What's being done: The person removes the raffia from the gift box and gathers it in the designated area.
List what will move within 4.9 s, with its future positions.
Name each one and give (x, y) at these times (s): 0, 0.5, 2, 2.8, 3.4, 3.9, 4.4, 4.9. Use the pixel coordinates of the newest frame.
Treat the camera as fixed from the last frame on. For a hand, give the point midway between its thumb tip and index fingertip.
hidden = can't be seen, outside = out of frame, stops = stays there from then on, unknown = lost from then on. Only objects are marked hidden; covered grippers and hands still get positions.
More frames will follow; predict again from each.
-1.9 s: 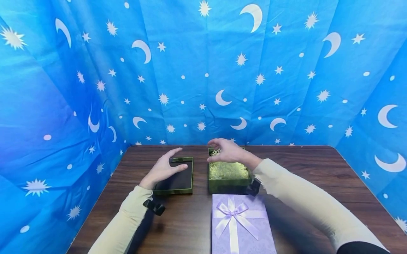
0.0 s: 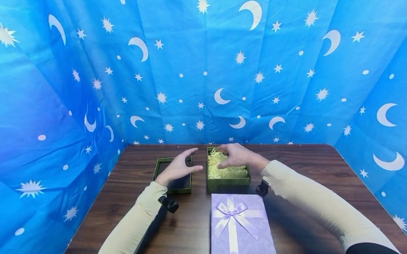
left hand: (203, 158) (207, 159) (214, 163) (214, 163) unknown
right hand: (219, 158) (221, 160) (221, 167) (222, 171) (223, 171) (223, 171) (225, 167) (226, 165)

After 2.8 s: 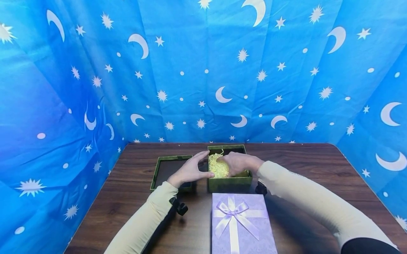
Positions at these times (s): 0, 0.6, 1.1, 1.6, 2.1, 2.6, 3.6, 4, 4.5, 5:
clump of yellow shredded raffia: (220, 167) (220, 167) (221, 167) (221, 167) (222, 167) (223, 165) (229, 154) (229, 153) (231, 151) (238, 145)
right hand: (223, 170) (224, 170) (224, 170) (226, 166) (227, 164) (228, 162) (236, 149) (237, 147) (240, 144) (248, 136)

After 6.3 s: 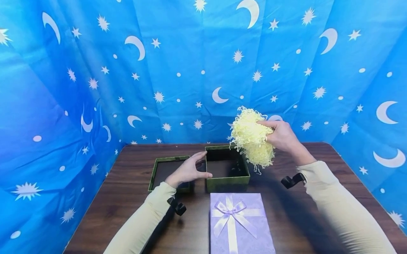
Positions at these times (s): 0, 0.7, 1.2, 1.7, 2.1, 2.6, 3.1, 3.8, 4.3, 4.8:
clump of yellow shredded raffia: (252, 137) (269, 139) (279, 142) (286, 150) (287, 155) (290, 156) (296, 159) (299, 163) (302, 165) (302, 168)
right hand: (267, 130) (285, 133) (294, 136) (301, 144) (303, 150) (306, 151) (310, 152) (312, 157) (314, 160) (315, 163)

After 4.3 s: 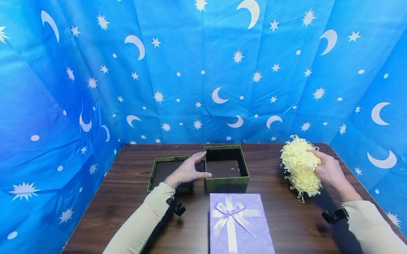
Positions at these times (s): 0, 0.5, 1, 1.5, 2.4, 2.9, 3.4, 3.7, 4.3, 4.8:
clump of yellow shredded raffia: (301, 166) (301, 169) (299, 171) (298, 172) (293, 175) stops
right hand: (313, 160) (314, 164) (311, 166) (310, 167) (302, 166) (298, 165) (294, 164) (292, 163) (293, 161) (290, 163)

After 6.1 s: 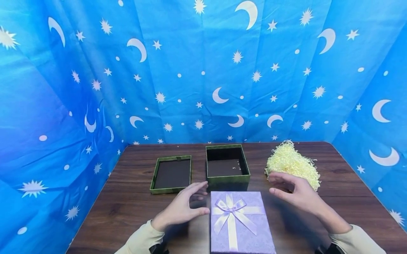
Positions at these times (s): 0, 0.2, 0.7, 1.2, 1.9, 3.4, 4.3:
left hand: (212, 194) (212, 196) (213, 201) (214, 205) (215, 208) (215, 207) (215, 204)
right hand: (271, 182) (270, 185) (268, 192) (265, 197) (264, 201) (265, 200) (266, 199)

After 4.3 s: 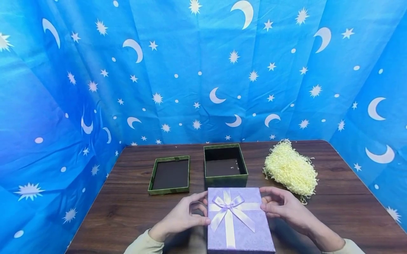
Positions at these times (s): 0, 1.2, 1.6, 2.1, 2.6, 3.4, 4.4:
purple gift box lid with ribbon bow: (238, 217) (237, 211) (235, 206) (235, 202) (233, 196) (232, 188) (229, 180)
left hand: (213, 204) (210, 198) (208, 194) (208, 190) (208, 188) (207, 185) (204, 180)
right hand: (264, 198) (263, 190) (262, 186) (262, 181) (262, 178) (262, 173) (261, 172)

